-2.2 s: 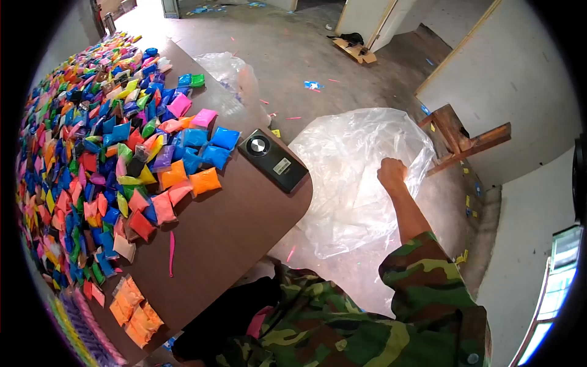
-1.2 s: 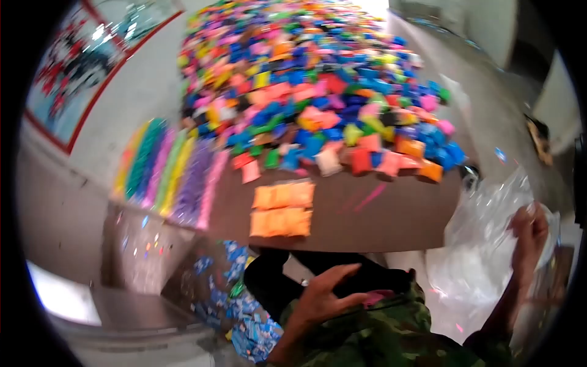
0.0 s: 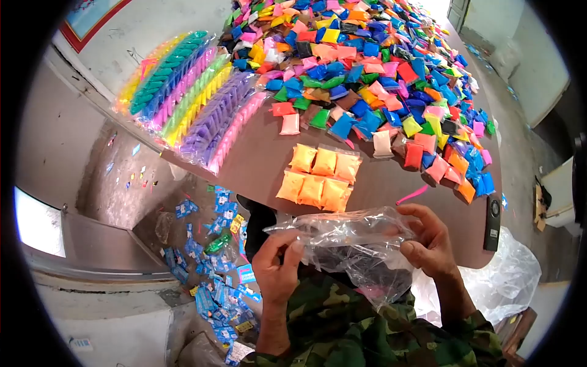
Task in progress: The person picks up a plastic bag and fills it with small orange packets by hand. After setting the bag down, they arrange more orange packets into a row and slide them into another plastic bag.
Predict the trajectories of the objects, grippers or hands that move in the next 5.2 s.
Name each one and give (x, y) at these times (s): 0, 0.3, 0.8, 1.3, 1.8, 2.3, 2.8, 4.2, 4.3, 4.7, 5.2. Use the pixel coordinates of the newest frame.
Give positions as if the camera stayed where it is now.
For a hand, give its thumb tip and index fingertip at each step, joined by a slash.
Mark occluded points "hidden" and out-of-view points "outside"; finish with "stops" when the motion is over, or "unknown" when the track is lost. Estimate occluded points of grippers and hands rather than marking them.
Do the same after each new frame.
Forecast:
clear plastic bag: (350, 248) (358, 259) (346, 273) (322, 264) (319, 240) (335, 235) (309, 245) (389, 211) (392, 209) (412, 208) (420, 193)
left hand: (296, 242)/(297, 235) (285, 252)/(287, 248) (300, 273)/(303, 263) (276, 271)/(276, 263) (246, 282)/(240, 264) (233, 268)/(230, 251) (235, 257)/(237, 263) (308, 257)/(298, 243) (312, 256)/(304, 247) (317, 251)/(322, 257) (337, 252)/(334, 258)
right hand: (401, 246)/(399, 208) (415, 240)/(410, 211) (385, 245)/(355, 262) (364, 282)/(358, 280) (350, 290)/(343, 280) (332, 288)/(326, 280) (347, 293)/(329, 292) (457, 184)/(399, 139) (467, 180)/(416, 135) (429, 199)/(403, 172) (454, 147)/(455, 117)

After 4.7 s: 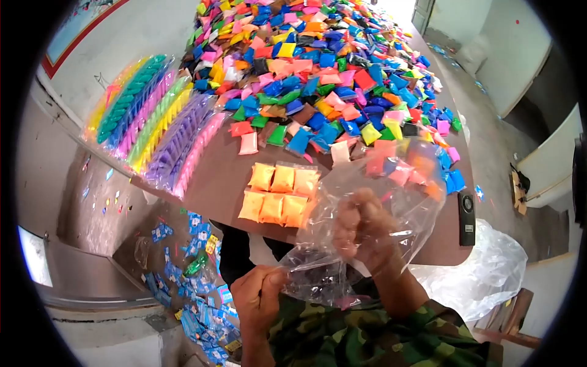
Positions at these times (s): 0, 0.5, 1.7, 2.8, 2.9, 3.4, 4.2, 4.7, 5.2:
clear plastic bag: (367, 220) (375, 204) (385, 206) (354, 211) (354, 210) (366, 208) (376, 210) (374, 209) (381, 212)
left hand: (276, 269)/(284, 275) (298, 269)/(297, 274) (330, 280)/(314, 296) (278, 253)/(293, 275) (286, 254)/(298, 277) (309, 249)/(314, 271) (322, 247)/(321, 266) (316, 244)/(317, 262) (318, 243)/(318, 262)
right hand: (383, 209)/(352, 185) (406, 153)/(408, 121) (416, 145)/(395, 122) (388, 222)/(399, 206) (395, 213)/(399, 206) (414, 207)/(413, 204) (406, 247)/(412, 231) (404, 260)/(400, 254) (414, 268)/(414, 264)

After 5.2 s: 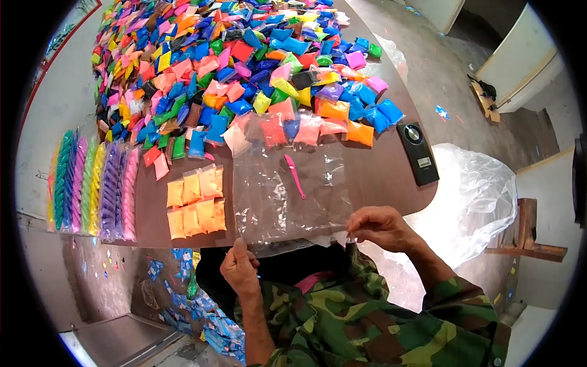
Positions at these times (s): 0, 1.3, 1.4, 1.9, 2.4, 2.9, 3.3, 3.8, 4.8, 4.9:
clear plastic bag: (290, 185) (296, 181) (296, 181) (284, 188) (293, 179) (253, 162) (286, 159) (282, 168) (266, 164) (264, 165)
left hand: (237, 240)/(250, 258) (243, 244)/(243, 266) (244, 245)/(240, 266) (184, 217)/(184, 235) (234, 97)/(223, 90) (264, 185)/(246, 189) (265, 160)/(246, 155) (278, 159)/(249, 148) (271, 160)/(277, 149) (273, 158)/(275, 150)
right hand: (353, 237)/(351, 232) (347, 123)/(341, 125) (348, 124)/(343, 123) (368, 182)/(366, 181) (338, 254)/(337, 239) (283, 224)/(280, 219) (268, 239)/(268, 233) (250, 241)/(246, 250) (293, 190)/(296, 151) (294, 191)/(295, 154)

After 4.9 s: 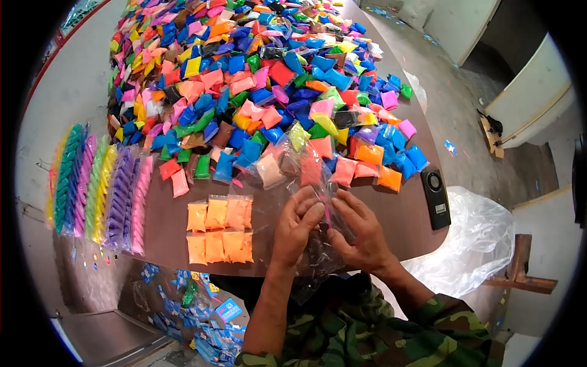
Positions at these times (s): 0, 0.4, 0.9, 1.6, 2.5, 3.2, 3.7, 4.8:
clear plastic bag: (305, 206) (304, 205) (305, 207) (306, 208) (297, 215) (293, 212) (308, 212) (309, 201)
small orange packet: (234, 247) (234, 247) (234, 247) (234, 247) (237, 246) (310, 229) (343, 230) (363, 227)
left hand: (316, 202)/(315, 191) (294, 195)/(297, 196) (319, 221)/(321, 203) (321, 196)/(311, 169) (235, 247)/(227, 234) (302, 236)/(291, 234) (338, 242)/(336, 232) (357, 244)/(365, 228)
right hand: (332, 234)/(336, 199) (315, 253)/(338, 197) (345, 225)/(343, 198) (342, 223)/(335, 202) (346, 212)/(340, 194) (339, 219)/(337, 201) (374, 217)/(370, 201) (370, 214)/(367, 208)

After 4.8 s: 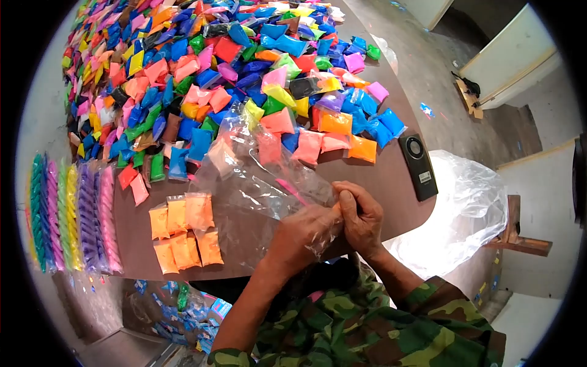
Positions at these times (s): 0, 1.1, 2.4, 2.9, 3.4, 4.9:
clear plastic bag: (271, 188) (273, 209) (263, 198) (265, 197) (267, 208) (264, 192)
small orange packet: (338, 208) (330, 217) (336, 217) (333, 219) stops
small orange packet: (209, 247) (215, 254) (328, 210) stops
small orange packet: (184, 251) (184, 251) (184, 251) (184, 251) (184, 251) (320, 196)
left hand: (333, 230)/(339, 211) (223, 258)/(208, 246) (326, 226)/(324, 210) (320, 229)/(324, 211) (207, 248)/(198, 242) (309, 215)/(307, 198)

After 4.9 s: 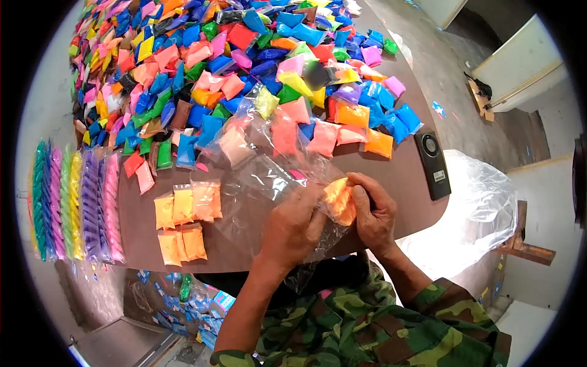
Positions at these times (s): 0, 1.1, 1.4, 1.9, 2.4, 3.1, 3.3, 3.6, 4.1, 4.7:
small orange packet: (169, 248) (167, 247) (162, 251) (291, 193) (327, 181) stops
small orange packet: (181, 246) (181, 246) (181, 246) (181, 246) (181, 246) (181, 246) (181, 246) (173, 246) (172, 252) (290, 177)
left hand: (323, 209)/(322, 192) (165, 249)/(154, 241) (164, 255)/(151, 240) (284, 204)/(277, 193) (310, 201)/(312, 183) (312, 201)/(315, 186) (276, 218)/(271, 202) (175, 256)/(160, 249) (177, 262)/(164, 252) (299, 188)/(288, 174)
right hand: (355, 190)/(352, 177) (351, 185)/(346, 172) stops

